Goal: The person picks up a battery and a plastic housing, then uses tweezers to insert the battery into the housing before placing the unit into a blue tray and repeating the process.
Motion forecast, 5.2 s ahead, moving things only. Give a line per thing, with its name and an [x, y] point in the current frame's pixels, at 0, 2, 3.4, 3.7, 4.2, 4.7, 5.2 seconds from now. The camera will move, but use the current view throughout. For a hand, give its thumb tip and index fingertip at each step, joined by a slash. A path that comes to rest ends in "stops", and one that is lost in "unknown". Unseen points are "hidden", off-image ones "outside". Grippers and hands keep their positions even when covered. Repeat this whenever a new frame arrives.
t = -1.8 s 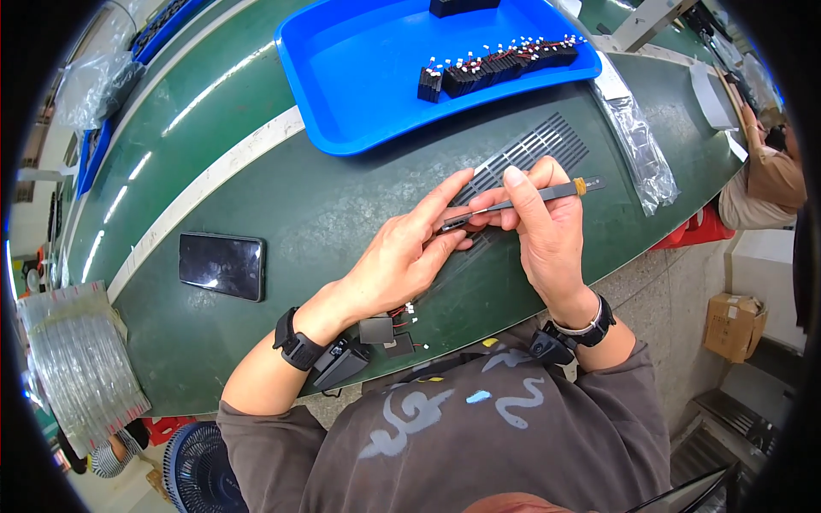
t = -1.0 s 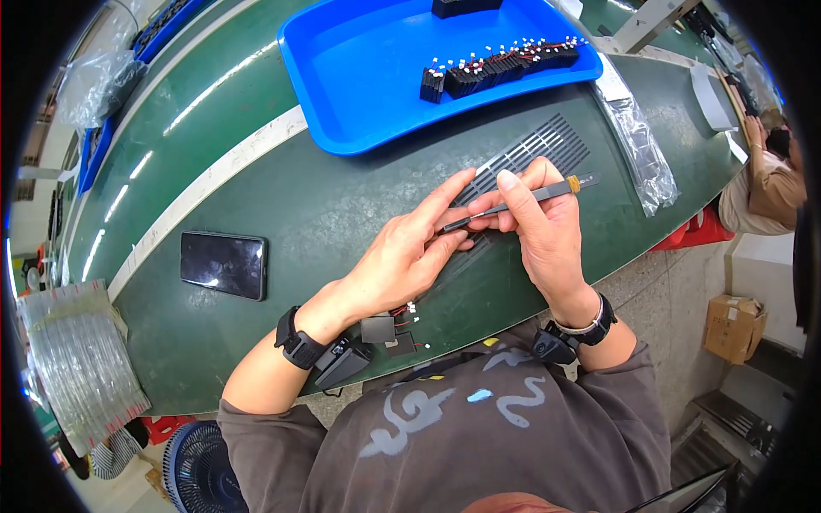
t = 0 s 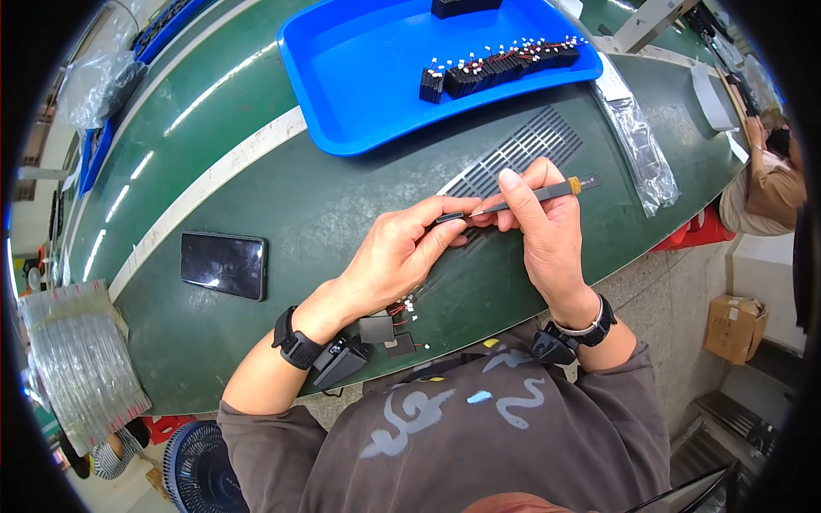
black tweezers with yellow band: [539, 195] [532, 192] [532, 193] [531, 192] [544, 192] [498, 240] [468, 313]
flat black wired module: [450, 218] [451, 221] [449, 222] [447, 221] [449, 219] [433, 249] [413, 287]
left hand: [460, 227]/[476, 201] [451, 231]/[466, 210] [451, 231]/[468, 209] [450, 231]/[466, 210] [457, 229]/[469, 209] [407, 190]/[443, 177] [316, 300]/[337, 253]
right hand: [507, 178]/[519, 199] [503, 175]/[515, 200] [500, 176]/[508, 202] [495, 178]/[507, 203] [510, 175]/[510, 198] [457, 210]/[442, 189] [417, 290]/[414, 276]

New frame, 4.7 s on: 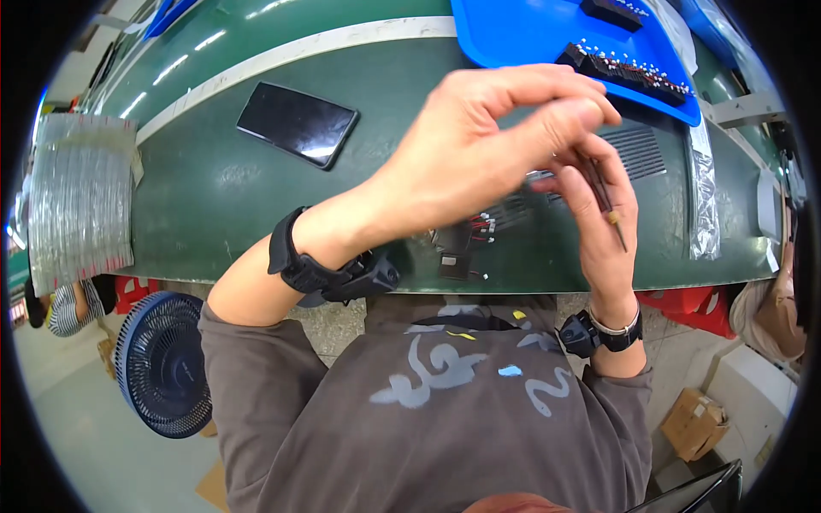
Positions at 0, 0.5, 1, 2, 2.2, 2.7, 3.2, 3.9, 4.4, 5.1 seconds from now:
black tweezers with yellow band: [603, 199] [557, 251] [506, 262] [510, 250] [533, 235] [601, 197] [572, 195] [580, 131] [579, 142] [707, 147]
flat black wired module: [531, 187] [513, 207] [457, 235] hidden hidden hidden hidden hidden hidden hidden
small stack of black wired modules: [454, 235] [454, 235] [454, 235] [456, 223] [473, 206] [541, 183] [519, 214] [499, 136] [502, 134] [541, 17]
left hand: [582, 107]/[596, 118] [478, 146]/[516, 116] [348, 92]/[374, 76] [364, 101]/[390, 90] [374, 107]/[395, 96] [459, 279]/[480, 256] [479, 221]/[534, 172] [471, 171]/[496, 107] [482, 175]/[494, 93] [502, 36]/[557, 10]
right hand: [581, 156]/[569, 136] [512, 213]/[524, 194] [479, 255]/[478, 251] [471, 241]/[492, 229] [483, 228]/[512, 220] [566, 169]/[549, 168] [524, 193]/[535, 188] [534, 124]/[544, 121] [538, 135]/[548, 134] [669, 98]/[683, 99]

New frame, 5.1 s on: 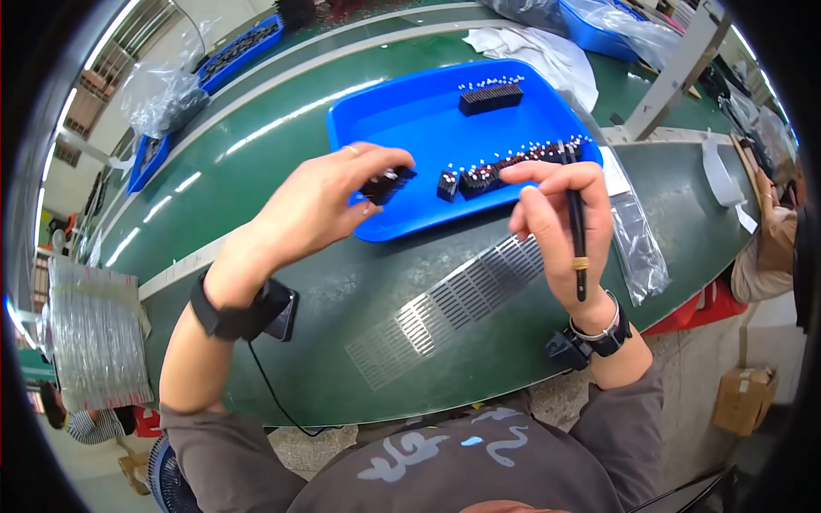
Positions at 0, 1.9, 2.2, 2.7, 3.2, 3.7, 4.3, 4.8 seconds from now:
black tweezers with yellow band: [576, 224] [573, 211] [580, 211] [565, 208] [540, 212] [525, 209] [539, 228] [519, 265]
small stack of black wired modules: [385, 185] [425, 196] [423, 202] stops
block of stacked black wired modules: [476, 103] [476, 103] [476, 103] [481, 97] [417, 113] [300, 159] [307, 264] [338, 298]
block of stacked black wired modules: [507, 96] [507, 96] [507, 96] [504, 97] [496, 96] [321, 148] [321, 234] [325, 241]
left hand: [370, 207]/[405, 160] [437, 212]/[442, 185] [454, 151]/[453, 127] [501, 115]/[478, 95] [507, 110]/[480, 97] [341, 144]/[320, 137] [328, 262]/[300, 253] [333, 290]/[337, 267]
right hand: [521, 199]/[536, 190] [530, 188]/[544, 180] [538, 189]/[552, 181] [518, 184]/[536, 175] [506, 179]/[517, 172] [498, 176]/[507, 168] [493, 200]/[503, 198] [458, 260]/[480, 243]

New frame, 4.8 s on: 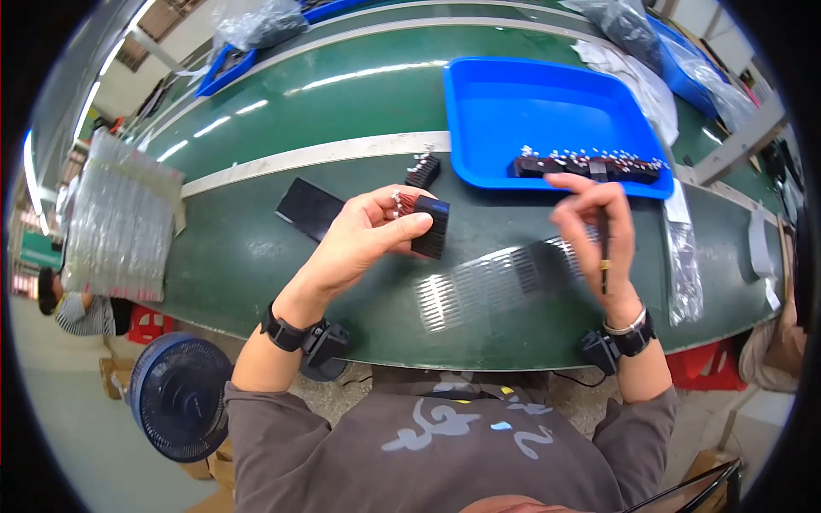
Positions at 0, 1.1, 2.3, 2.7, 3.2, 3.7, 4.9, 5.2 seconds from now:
black tweezers with yellow band: [603, 241] [546, 270] [576, 268] [582, 268] [585, 281] [591, 305] [588, 271] [588, 273]
block of stacked black wired modules: [428, 227] [473, 233] [473, 220] [477, 222] [509, 242] [508, 243] [511, 254] [510, 254]
left hand: [427, 218]/[429, 201] [495, 252]/[501, 210] [493, 253]/[487, 197] [497, 259]/[490, 205] [525, 275]/[522, 219] [522, 274]/[519, 219] [519, 278]/[525, 227] [519, 282]/[525, 226]
right hand: [552, 223]/[575, 212] [497, 268]/[519, 243] [533, 239]/[541, 232] [548, 264]/[552, 268] [547, 281]/[562, 287] [547, 294]/[563, 300] [564, 252]/[570, 270] [561, 254]/[564, 270]

